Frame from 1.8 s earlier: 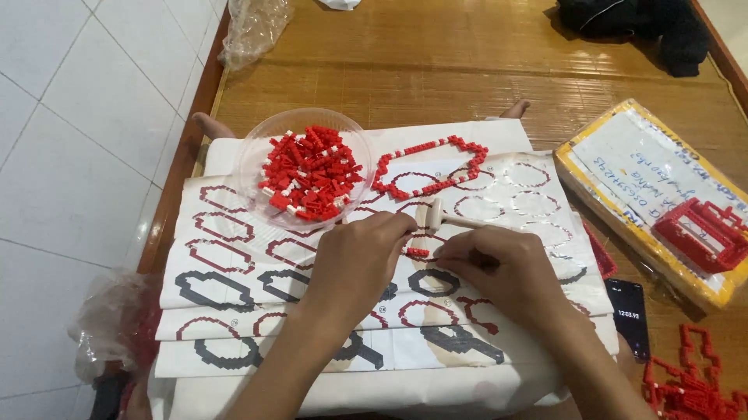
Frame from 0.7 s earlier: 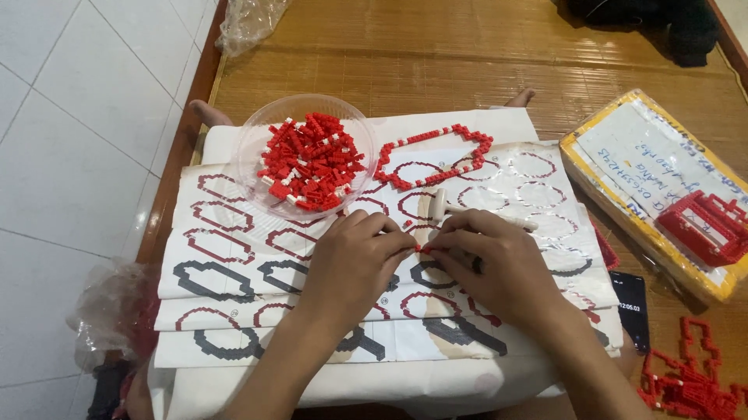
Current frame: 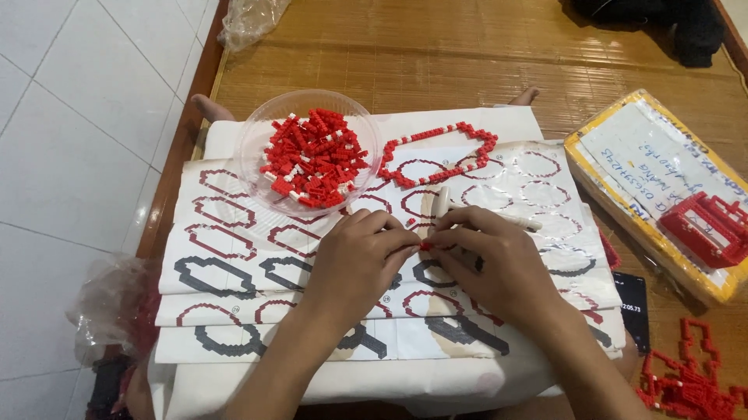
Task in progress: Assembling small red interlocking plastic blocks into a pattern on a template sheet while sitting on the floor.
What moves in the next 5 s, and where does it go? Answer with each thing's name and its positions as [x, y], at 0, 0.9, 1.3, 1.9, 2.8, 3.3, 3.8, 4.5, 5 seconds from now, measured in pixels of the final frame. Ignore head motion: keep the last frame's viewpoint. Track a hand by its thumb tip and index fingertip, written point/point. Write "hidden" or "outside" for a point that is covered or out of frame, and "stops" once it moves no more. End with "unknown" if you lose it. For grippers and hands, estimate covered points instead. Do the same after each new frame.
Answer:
right hand: [439, 254]/[430, 240] [440, 247]/[432, 238] [437, 246]/[430, 239] [438, 244]/[431, 237] [421, 225]/[416, 215] [448, 258]/[437, 248] [441, 254]/[433, 244] [440, 249]/[436, 243] [436, 248]/[428, 247]

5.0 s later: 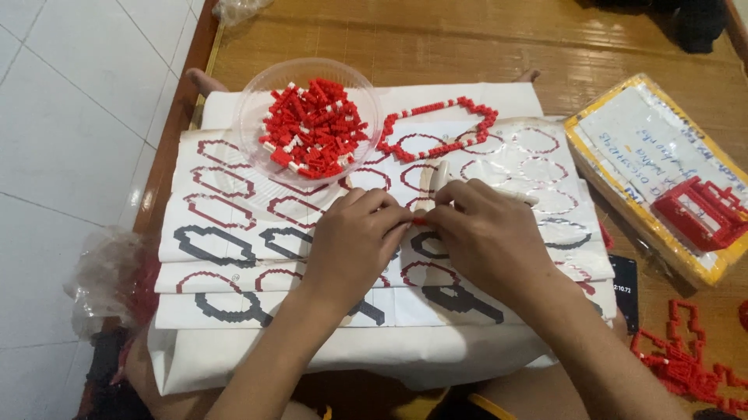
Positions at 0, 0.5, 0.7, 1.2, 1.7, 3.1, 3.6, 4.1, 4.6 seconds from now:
small white plastic hammer: [449, 177] [449, 186] [440, 207] [432, 210] [431, 206] [437, 205] stops
left hand: [411, 220]/[413, 212] [411, 222]/[413, 209] [410, 223]/[412, 210] [410, 222]/[413, 209] [409, 222]/[411, 208] [420, 233]/[425, 208] [412, 224]/[422, 213] stops
right hand: [435, 219]/[428, 219] [466, 195]/[453, 183] [464, 217]/[443, 209] [459, 219]/[441, 215] [460, 217]/[440, 212] [459, 219]/[453, 213] [462, 214]/[452, 210] [462, 218]/[452, 215] [466, 218]/[458, 216]

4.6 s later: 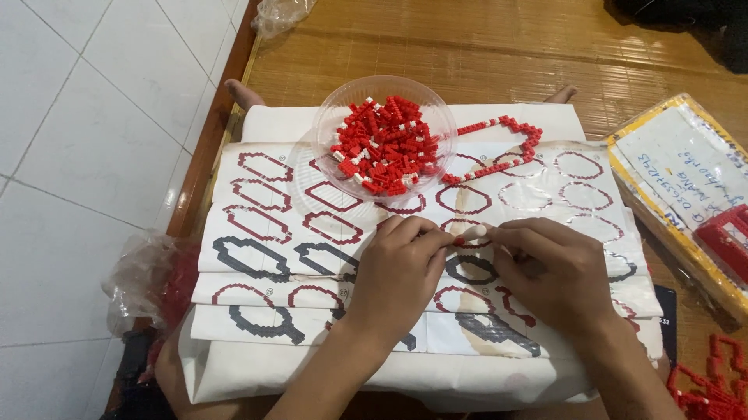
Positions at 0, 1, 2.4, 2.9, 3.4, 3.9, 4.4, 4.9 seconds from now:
small white plastic hammer: [480, 233] [480, 235] [488, 220] stops
partly built red block strip: [458, 241] [458, 241] [458, 241] [412, 241] [412, 241] [412, 241] [399, 248] [409, 243]
left hand: [442, 247]/[455, 235] [442, 248]/[454, 235] [443, 246]/[453, 236] [382, 151]/[386, 136] [383, 177]/[390, 169] [372, 162]/[380, 163] [371, 162]/[382, 155] [351, 165]/[358, 168]
right hand: [500, 243]/[492, 241] [497, 246]/[490, 241] [507, 232]/[499, 221] [508, 224]/[504, 213] [507, 186]/[497, 179] [452, 215]/[447, 202] [393, 235]/[399, 234] [427, 156]/[414, 161]

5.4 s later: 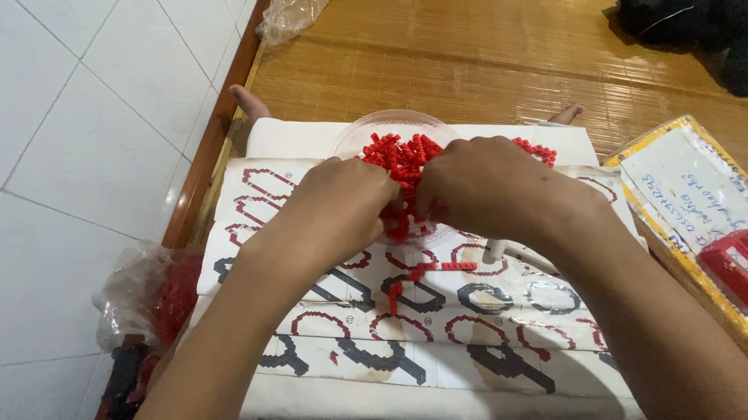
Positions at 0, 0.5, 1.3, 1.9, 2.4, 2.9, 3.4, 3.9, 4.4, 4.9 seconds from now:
small red and white block piece: hidden hidden hidden hidden [426, 193] [422, 164] [426, 169] [423, 170] [422, 173] [422, 178]
left hand: [364, 213]/[374, 221] [364, 217]/[378, 204] [424, 225]/[390, 221] [390, 214]/[408, 217] [422, 196]/[420, 205] [421, 166]/[432, 160] [419, 171]/[429, 170] [418, 171]/[424, 170] [419, 178]/[421, 176] [417, 185]/[419, 179]
right hand: [450, 206]/[460, 223] [429, 214]/[420, 212] [495, 216]/[484, 212] [501, 202]/[496, 195] [506, 182]/[484, 176] [433, 183]/[425, 171] [431, 179]/[425, 174] [431, 180]/[423, 175] [421, 186]/[428, 168] [429, 183]/[426, 175]

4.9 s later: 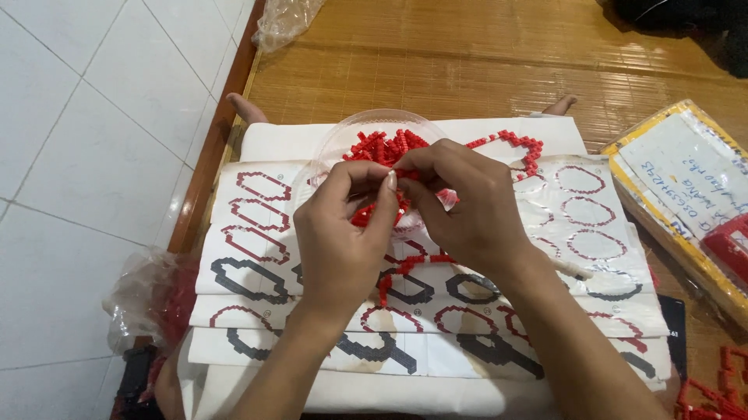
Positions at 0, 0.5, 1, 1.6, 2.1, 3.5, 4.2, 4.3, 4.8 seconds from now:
partly built red block strip: [411, 261] [411, 261] [411, 261] [411, 261] [411, 261] [452, 264] [453, 266] stops
small red and white block piece: [395, 174] [394, 187] [402, 177] [394, 174] [417, 163] [465, 269] [463, 271] [464, 271] hidden
left hand: [389, 181]/[391, 175] [364, 166]/[358, 161] [395, 178]/[407, 182] [387, 167]/[399, 184] [383, 170]/[374, 147] [433, 264]/[438, 268] [440, 265]/[439, 271] [440, 268]/[440, 270] [438, 269]/[445, 267]
right hand: [404, 179]/[399, 171] [396, 197]/[398, 187] [405, 189]/[406, 174] [410, 172]/[403, 173] [435, 167]/[425, 158] [479, 275]/[469, 269] [475, 288]/[468, 276] [477, 287]/[468, 276] [476, 274]/[468, 262]

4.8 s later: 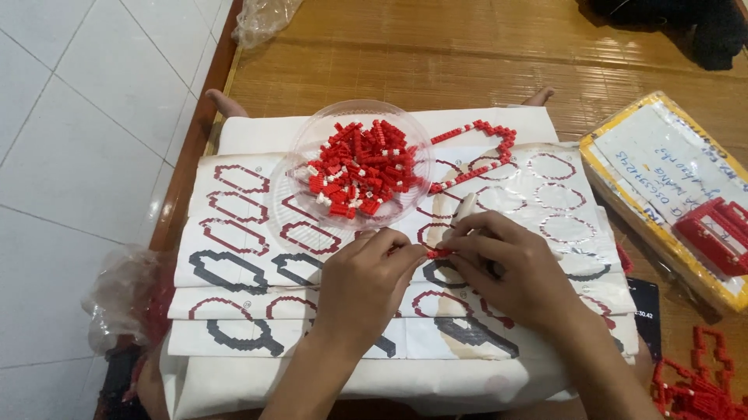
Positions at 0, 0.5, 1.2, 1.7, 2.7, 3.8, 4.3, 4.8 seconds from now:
small white plastic hammer: [470, 209] [470, 209] [470, 209] [470, 209] [464, 238] [473, 200] stops
right hand: [452, 259]/[445, 247] [452, 256]/[443, 245] [451, 254]/[443, 245] [452, 258]/[447, 254] [481, 253]/[467, 241] [454, 251]/[441, 238] [449, 252]/[445, 245] [449, 251]/[443, 244]

